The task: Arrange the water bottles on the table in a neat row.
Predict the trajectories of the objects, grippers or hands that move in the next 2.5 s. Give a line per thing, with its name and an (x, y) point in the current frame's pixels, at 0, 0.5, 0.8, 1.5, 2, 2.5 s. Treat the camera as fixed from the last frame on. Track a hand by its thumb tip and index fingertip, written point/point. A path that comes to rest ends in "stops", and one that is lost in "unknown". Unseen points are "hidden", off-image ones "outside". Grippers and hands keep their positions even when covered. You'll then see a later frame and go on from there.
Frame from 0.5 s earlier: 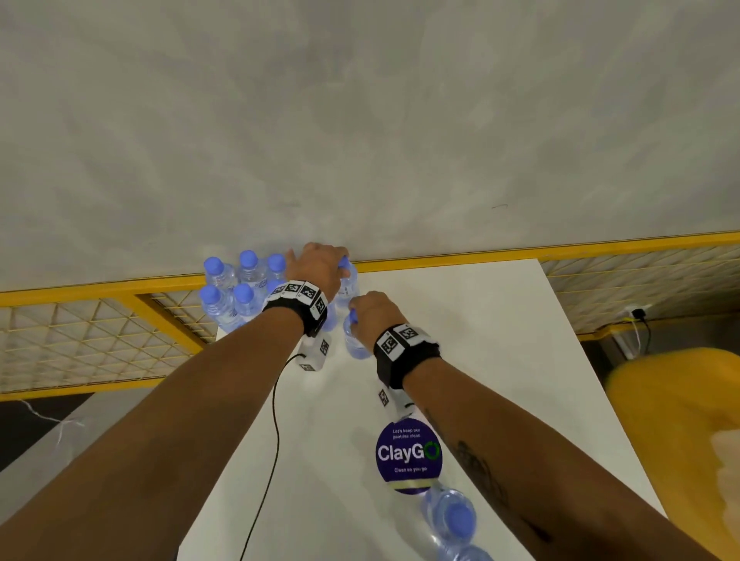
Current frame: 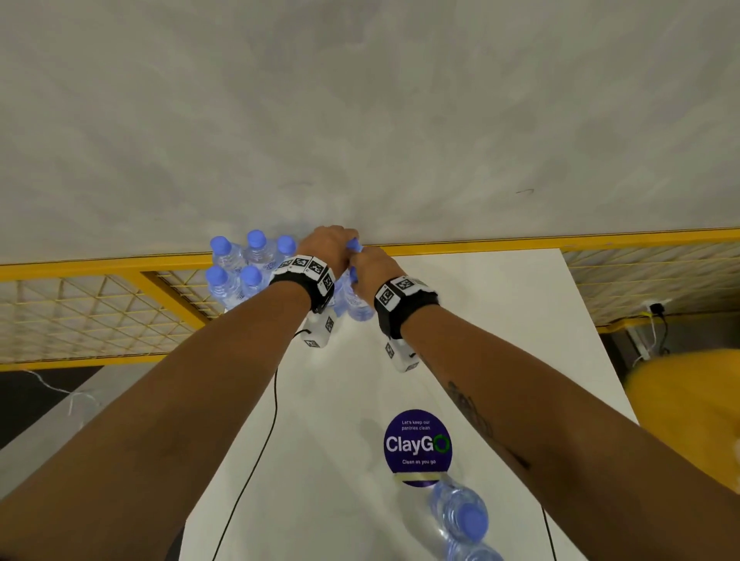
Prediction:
clear water bottle with blue cap: (460, 510) (460, 510) (460, 510) (470, 514) (456, 464) (404, 276)
clear water bottle with blue cap: (476, 554) (476, 554) (476, 554) (461, 550) (458, 542) (463, 518)
left hand: (344, 253)/(349, 251) (340, 254)/(351, 234) (379, 288)/(380, 263) (456, 536)/(485, 507) (448, 459)/(457, 443) (404, 263)/(403, 251)
right hand: (359, 278)/(355, 268) (358, 284)/(361, 264) (391, 346)/(394, 317) outside outside (487, 559)/(480, 536)

